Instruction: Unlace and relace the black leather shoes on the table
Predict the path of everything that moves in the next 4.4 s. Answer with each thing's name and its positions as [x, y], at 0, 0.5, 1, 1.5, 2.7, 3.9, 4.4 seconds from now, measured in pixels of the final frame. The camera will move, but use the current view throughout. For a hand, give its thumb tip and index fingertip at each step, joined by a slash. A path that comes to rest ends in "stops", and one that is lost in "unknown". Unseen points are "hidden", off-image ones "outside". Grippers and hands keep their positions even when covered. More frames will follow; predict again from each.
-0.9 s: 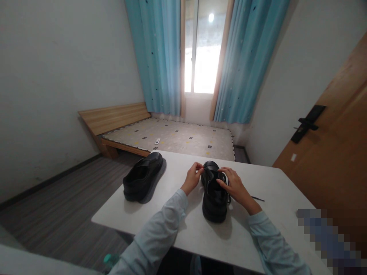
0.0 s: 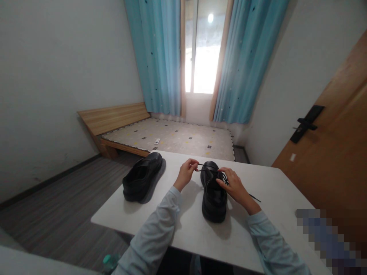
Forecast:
black shoelace: [201, 167] [200, 171] [195, 162] [193, 159] [199, 171] [194, 168] [193, 167]
left hand: [198, 164]/[198, 164] [197, 174]/[199, 173] [190, 162]/[191, 162] [185, 156]/[186, 158] [203, 173]/[202, 173] [194, 159]/[194, 164] [193, 158]/[193, 164]

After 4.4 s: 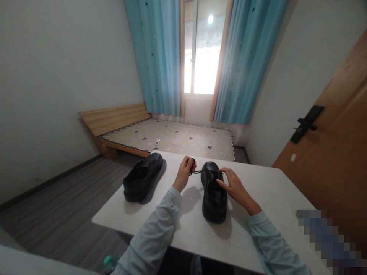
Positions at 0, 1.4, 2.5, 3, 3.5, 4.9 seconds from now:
black shoelace: [193, 167] [192, 167] [193, 170] [176, 165] [174, 164] [170, 167]
left hand: [193, 158]/[193, 164] [195, 167]/[193, 169] [198, 170]/[194, 167] [185, 167]/[186, 168] [178, 166]/[182, 166] [213, 180]/[214, 176]

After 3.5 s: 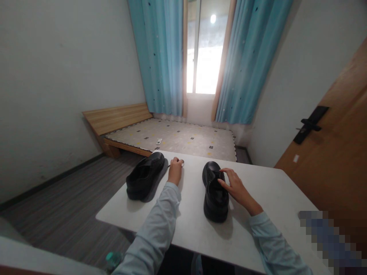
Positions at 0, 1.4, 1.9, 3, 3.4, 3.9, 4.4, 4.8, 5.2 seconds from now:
left hand: [181, 165]/[184, 164] [215, 177]/[216, 174] [214, 178]/[215, 174] [218, 191]/[219, 190] [219, 190]/[218, 189] [218, 190]/[217, 190] [218, 190]/[217, 190] [216, 190]/[217, 189] [219, 186]/[220, 187]

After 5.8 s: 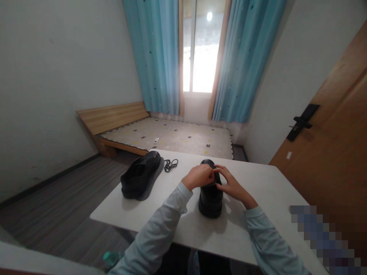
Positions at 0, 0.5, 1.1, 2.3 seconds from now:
left hand: [211, 178]/[212, 180] [219, 177]/[213, 178] [212, 182]/[212, 180] [210, 178]/[213, 180]
right hand: [215, 184]/[212, 173] [214, 180]/[213, 177] [212, 187]/[211, 172] [213, 191]/[212, 173]

